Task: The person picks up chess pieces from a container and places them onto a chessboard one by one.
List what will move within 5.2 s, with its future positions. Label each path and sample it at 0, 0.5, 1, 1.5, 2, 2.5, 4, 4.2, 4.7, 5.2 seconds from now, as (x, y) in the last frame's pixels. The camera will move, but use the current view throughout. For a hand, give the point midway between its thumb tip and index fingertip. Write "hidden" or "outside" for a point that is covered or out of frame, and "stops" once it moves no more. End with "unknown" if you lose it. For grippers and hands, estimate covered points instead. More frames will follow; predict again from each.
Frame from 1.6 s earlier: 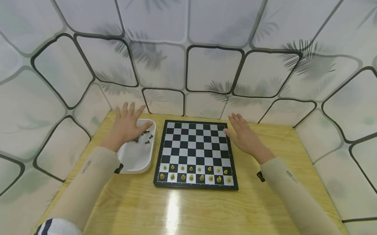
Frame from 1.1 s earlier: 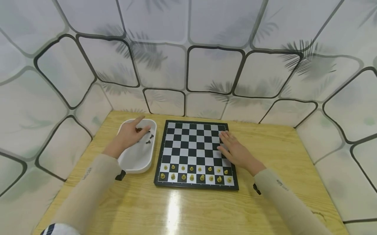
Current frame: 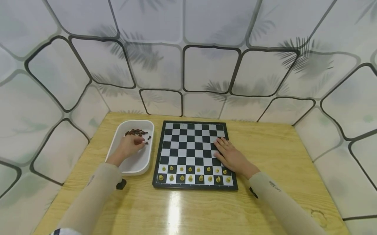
dark brown chess pawn: (147, 144) (146, 143) (147, 144) (142, 141) (139, 140) (141, 133) (183, 123) (192, 125) (205, 125) (213, 128)
left hand: (145, 142) (145, 144) (147, 145) (142, 142) (140, 141) (140, 134) (185, 125) (193, 127) (205, 126) (213, 129)

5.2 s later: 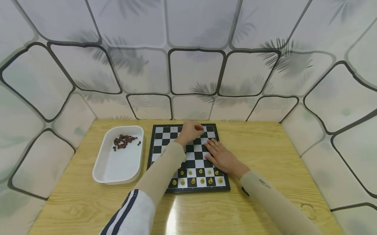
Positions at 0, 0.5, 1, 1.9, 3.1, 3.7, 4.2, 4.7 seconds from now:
dark brown chess pawn: (203, 130) (207, 130) (210, 132) stops
left hand: (203, 130) (208, 130) (211, 131) (212, 133) (197, 121) (174, 118) (149, 121) (136, 129)

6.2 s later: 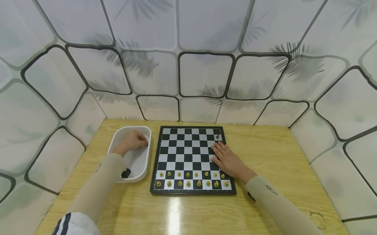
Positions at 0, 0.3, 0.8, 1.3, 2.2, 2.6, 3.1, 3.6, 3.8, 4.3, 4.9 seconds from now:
dark brown chess pawn: (146, 144) (147, 144) (147, 143) (146, 144) (144, 139) (142, 132) (153, 124) (163, 123) (168, 124) (181, 126) (196, 129)
left hand: (147, 143) (146, 142) (146, 144) (145, 144) (143, 142) (143, 133) (154, 126) (165, 125) (169, 125) (182, 128) (197, 131)

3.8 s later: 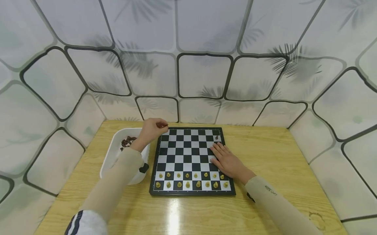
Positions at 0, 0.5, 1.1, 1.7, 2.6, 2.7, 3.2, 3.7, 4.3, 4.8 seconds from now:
dark brown chess pawn: (167, 125) (180, 127) (195, 130) (206, 132) (210, 135) stops
left hand: (168, 126) (181, 129) (196, 132) (207, 133) (210, 136) (210, 136) (211, 136) (211, 137) (211, 137) (203, 130)

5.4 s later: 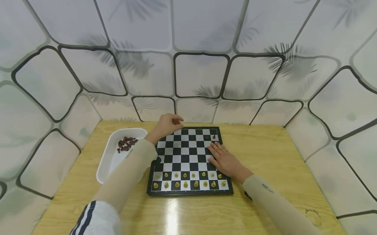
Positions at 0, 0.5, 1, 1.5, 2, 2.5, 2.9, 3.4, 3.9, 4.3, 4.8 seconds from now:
left hand: (183, 123) (158, 123) (140, 127) (136, 132) (137, 135) (138, 138) (139, 141) (139, 143) (140, 144) (140, 143) (139, 140)

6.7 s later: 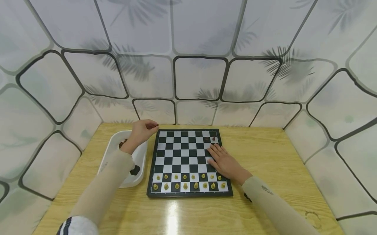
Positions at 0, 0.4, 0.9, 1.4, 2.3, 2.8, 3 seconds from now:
dark brown chess pawn: (157, 125) (168, 126) (182, 130) (190, 134) (200, 137) stops
left hand: (158, 126) (169, 128) (183, 132) (191, 135) (201, 137) stops

